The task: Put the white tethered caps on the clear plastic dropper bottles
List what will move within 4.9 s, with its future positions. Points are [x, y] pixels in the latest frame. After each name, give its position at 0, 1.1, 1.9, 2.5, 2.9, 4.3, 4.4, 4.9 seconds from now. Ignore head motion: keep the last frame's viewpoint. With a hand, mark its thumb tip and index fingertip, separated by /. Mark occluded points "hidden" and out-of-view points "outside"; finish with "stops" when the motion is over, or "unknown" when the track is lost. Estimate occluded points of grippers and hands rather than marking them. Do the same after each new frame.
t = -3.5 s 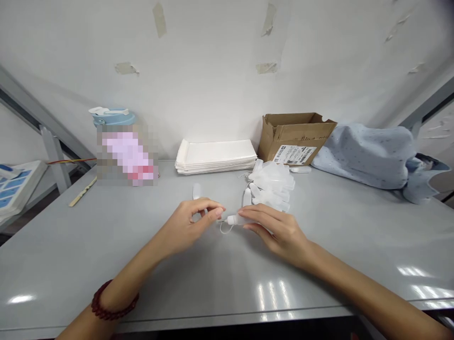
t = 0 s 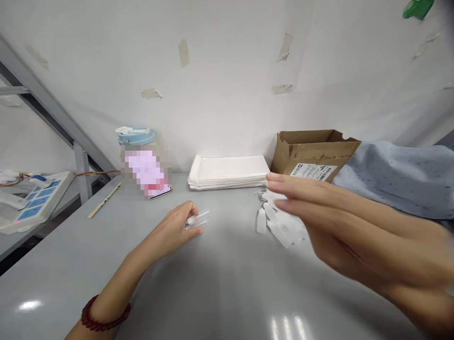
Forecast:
clear dropper bottle with white cap: hidden hidden [268, 224] [269, 233] stops
left hand: [200, 226]/[195, 221] [240, 217]/[242, 208] [237, 219]/[240, 212] [245, 224]/[246, 229] [244, 225]/[246, 229] [246, 227]/[248, 232] [246, 227]/[248, 232] [247, 231]/[249, 235]

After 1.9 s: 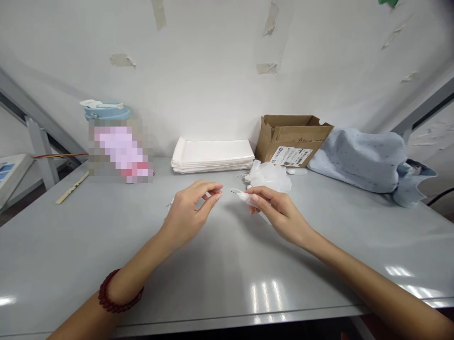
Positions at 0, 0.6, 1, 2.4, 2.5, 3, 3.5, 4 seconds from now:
clear dropper bottle with white cap: [248, 198] [248, 205] stops
left hand: [219, 195]/[223, 190] [226, 198]/[227, 203] [226, 199]/[228, 204] [227, 201]/[229, 205] [227, 201]/[229, 205] [228, 204]/[230, 208] [226, 207]/[231, 212] [229, 207]/[232, 211]
right hand: [252, 195]/[243, 199] [252, 199]/[241, 209] [255, 198]/[246, 214] [255, 197]/[248, 214] [255, 198]/[249, 215] [253, 202]/[244, 213] [251, 203]/[243, 216] [251, 200]/[245, 216]

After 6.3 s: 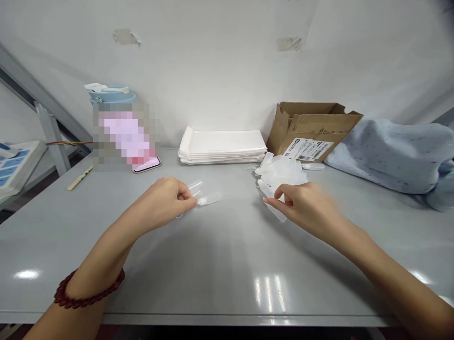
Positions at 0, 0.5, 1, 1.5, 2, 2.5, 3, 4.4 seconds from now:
clear dropper bottle with white cap: hidden [274, 204] [267, 210] [260, 210] [260, 211] [260, 203] [260, 205] [253, 217]
right hand: [269, 200]/[280, 206] [273, 206]/[287, 214] [266, 214]/[275, 216] [260, 215]/[261, 217] [260, 215]/[261, 217] [261, 205]/[254, 209] [261, 207]/[253, 212] [253, 218]/[247, 222]

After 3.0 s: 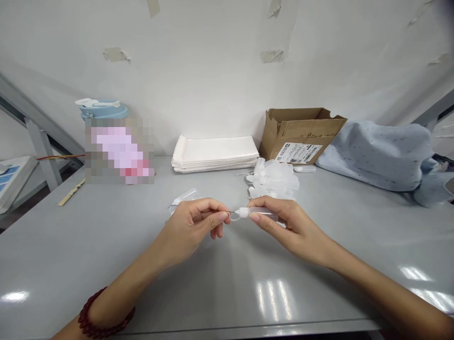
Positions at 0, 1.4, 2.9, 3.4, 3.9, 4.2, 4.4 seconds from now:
clear dropper bottle with white cap: [253, 212] [247, 224] [237, 224] [238, 225] [238, 234] [217, 207] [215, 207]
left hand: [229, 212]/[230, 222] [223, 224]/[226, 236] [217, 216]/[215, 234] [220, 224]/[220, 237] [226, 235]/[225, 252] [208, 217]/[200, 232] unknown
right hand: [252, 215]/[246, 219] [247, 226]/[242, 230] [236, 227]/[232, 229] [236, 229]/[233, 229] [236, 240]/[230, 234] [249, 210]/[244, 197] [253, 198]/[251, 188]

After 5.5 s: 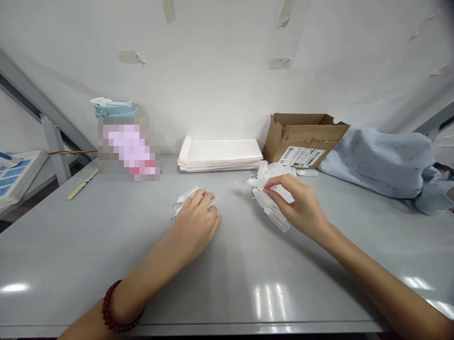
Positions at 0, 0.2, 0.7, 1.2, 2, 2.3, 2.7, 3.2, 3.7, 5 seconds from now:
clear dropper bottle with white cap: [261, 183] [254, 190] [251, 197] [249, 201] [247, 211] [248, 208] [252, 209] [248, 213] [250, 220] [248, 216]
left hand: [219, 214]/[212, 218] [221, 206]/[221, 200] [224, 200]/[228, 207] [226, 205]/[230, 212] [227, 215]/[234, 221] [226, 212]/[233, 218] [227, 209]/[231, 218] [228, 214]/[228, 231] [228, 221]/[234, 230] [231, 218]/[235, 227]
right hand: [269, 190]/[266, 192] [266, 196]/[267, 197] [262, 199]/[265, 203] [261, 202]/[264, 205] [258, 208]/[261, 215] [260, 208]/[263, 213] [259, 209]/[251, 201] [266, 218]/[249, 206] [262, 225]/[248, 213] [257, 217]/[245, 212]

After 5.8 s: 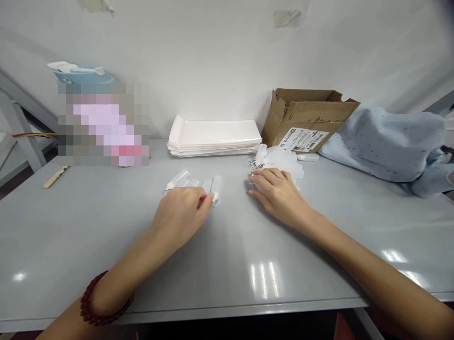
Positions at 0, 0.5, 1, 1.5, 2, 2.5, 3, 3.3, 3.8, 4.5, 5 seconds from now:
clear dropper bottle with white cap: [216, 189] [216, 184] [212, 184] [230, 192] [244, 192] [243, 195] [243, 196] [216, 185] [211, 190] hidden hidden
clear dropper bottle with white cap: hidden hidden hidden hidden hidden hidden hidden hidden [258, 185] [254, 187] [250, 190]
left hand: [211, 195]/[201, 214] [218, 202]/[222, 194] [208, 197]/[207, 180] [216, 197]/[216, 202] [218, 190]/[223, 192] [224, 194]/[223, 207] [224, 195]/[223, 206] [203, 185]/[200, 197] [201, 192]/[193, 204] [220, 191]/[223, 181] [218, 183]/[222, 187]
right hand: [253, 190]/[249, 182] [261, 188]/[252, 185] [263, 187]/[255, 183] [251, 194]/[241, 183] [253, 195]/[243, 190] [252, 198]/[244, 192] [252, 200]/[242, 194] [253, 192]/[252, 180] [262, 189]/[258, 185] [259, 192]/[250, 183] [261, 193]/[249, 189]

